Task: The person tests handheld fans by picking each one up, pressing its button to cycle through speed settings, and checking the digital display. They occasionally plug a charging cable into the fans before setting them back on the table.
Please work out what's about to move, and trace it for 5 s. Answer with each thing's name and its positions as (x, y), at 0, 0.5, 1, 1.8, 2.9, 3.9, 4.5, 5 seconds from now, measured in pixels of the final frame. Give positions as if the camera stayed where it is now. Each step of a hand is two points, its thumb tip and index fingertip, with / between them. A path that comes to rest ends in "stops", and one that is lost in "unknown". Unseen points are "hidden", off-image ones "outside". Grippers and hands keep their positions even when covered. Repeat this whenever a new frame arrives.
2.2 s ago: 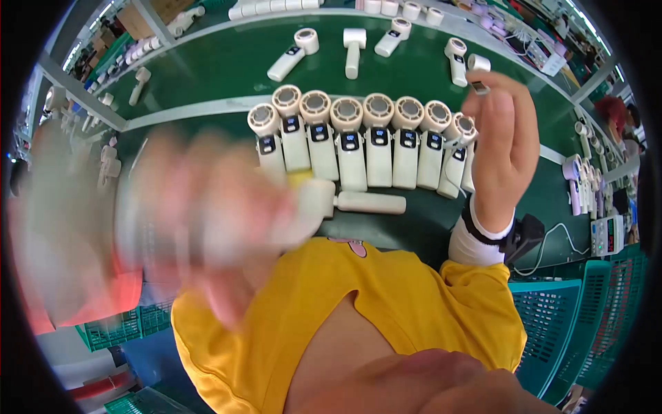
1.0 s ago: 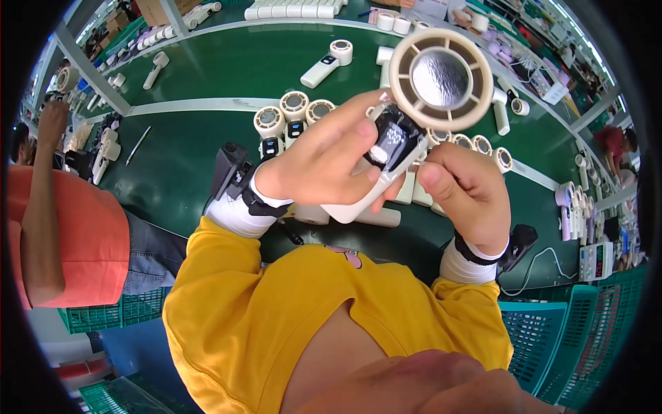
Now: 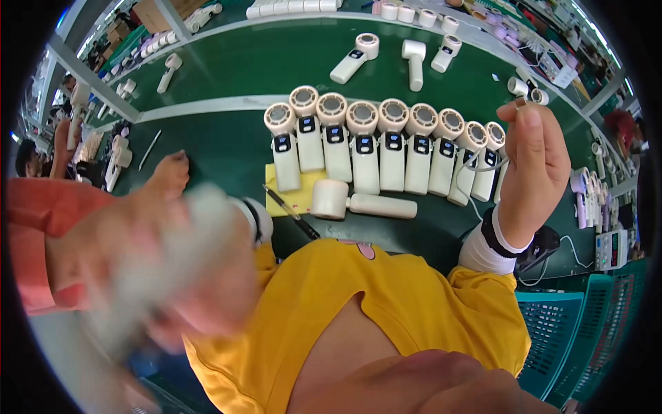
white handheld fan: (145, 285) (254, 34) (286, 61) stops
white handheld fan: (283, 145) (283, 145) (283, 145) (367, 97) (393, 129) (351, 110) (383, 119) (379, 119)
white charging cable: (471, 171) (524, 177) (523, 172) (462, 78) hidden (411, 120) (411, 135) (397, 145)
left hand: (120, 283)/(77, 210) (261, 51)/(261, 37) (265, 75)/(254, 76) (356, 139)/(345, 102) (370, 155)/(392, 119) (336, 130)/(359, 103) (362, 152)/(387, 126) (359, 142)/(390, 98)
right hand: (534, 113)/(514, 102) (607, 166)/(586, 140) (615, 169)/(590, 140) (488, 83)/(462, 69) (476, 103)/(466, 77) (416, 134)/(407, 135) (414, 145)/(414, 156) (404, 151)/(408, 160)

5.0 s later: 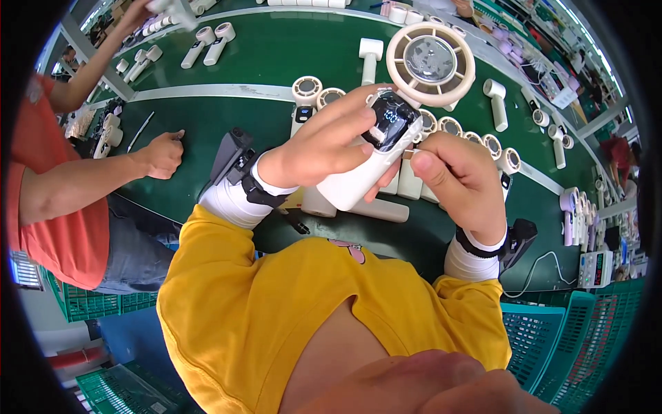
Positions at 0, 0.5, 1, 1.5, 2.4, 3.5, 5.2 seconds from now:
white handheld fan: (393, 122) (390, 115) (325, 73) (280, 47) (291, 59) (296, 62) (302, 60)
white charging cable: (410, 152) (412, 135) (450, 175) (445, 172) (444, 165) (440, 163) hidden
left hand: (372, 145)/(406, 102) (370, 144)/(387, 111) (339, 101)/(342, 40) (289, 75)/(290, 14) (294, 97)/(289, 19) (295, 97)/(294, 21) (299, 99)/(308, 24)
right hand: (417, 161)/(418, 169) (411, 138)/(411, 156) (456, 122)/(445, 122) (496, 125)/(477, 123) (502, 126)/(483, 119) (495, 120)/(477, 111) unknown

